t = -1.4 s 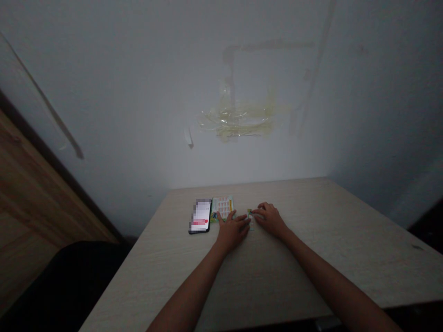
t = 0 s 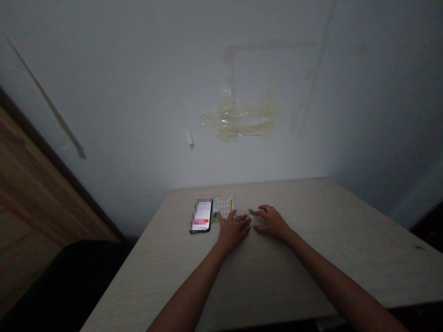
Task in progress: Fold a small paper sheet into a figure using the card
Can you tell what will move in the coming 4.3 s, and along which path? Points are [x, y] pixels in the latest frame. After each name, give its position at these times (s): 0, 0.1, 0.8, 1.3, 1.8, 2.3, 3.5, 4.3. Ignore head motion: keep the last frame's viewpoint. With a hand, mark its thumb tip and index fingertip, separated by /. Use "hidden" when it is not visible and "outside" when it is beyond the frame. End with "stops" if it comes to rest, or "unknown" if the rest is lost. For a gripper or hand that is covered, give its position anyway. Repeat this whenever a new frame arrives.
right hand: [255, 227]/[253, 213] [255, 228]/[253, 213] [257, 221]/[254, 220] [256, 214]/[253, 210] [257, 217]/[253, 210] [258, 219]/[256, 213] [251, 219]/[249, 216] [256, 218]/[252, 217]

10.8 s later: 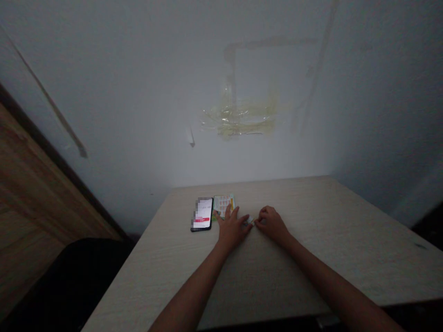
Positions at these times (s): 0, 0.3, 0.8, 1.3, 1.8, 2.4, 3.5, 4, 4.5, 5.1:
right hand: [256, 220]/[259, 222] [258, 220]/[258, 220] [258, 220]/[257, 218] [256, 223]/[256, 219] [257, 227]/[251, 228] [257, 229]/[250, 228] [260, 225]/[255, 226] [260, 225]/[255, 227] [259, 225]/[255, 227] [260, 225]/[253, 224]

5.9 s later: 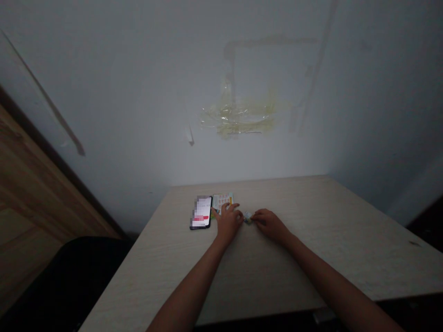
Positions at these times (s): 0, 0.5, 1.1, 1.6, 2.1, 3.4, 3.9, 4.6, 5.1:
left hand: [242, 217]/[243, 217] [243, 220]/[243, 217] [251, 224]/[244, 218] [250, 224]/[246, 216] [250, 223]/[246, 217] [249, 222]/[246, 215] stops

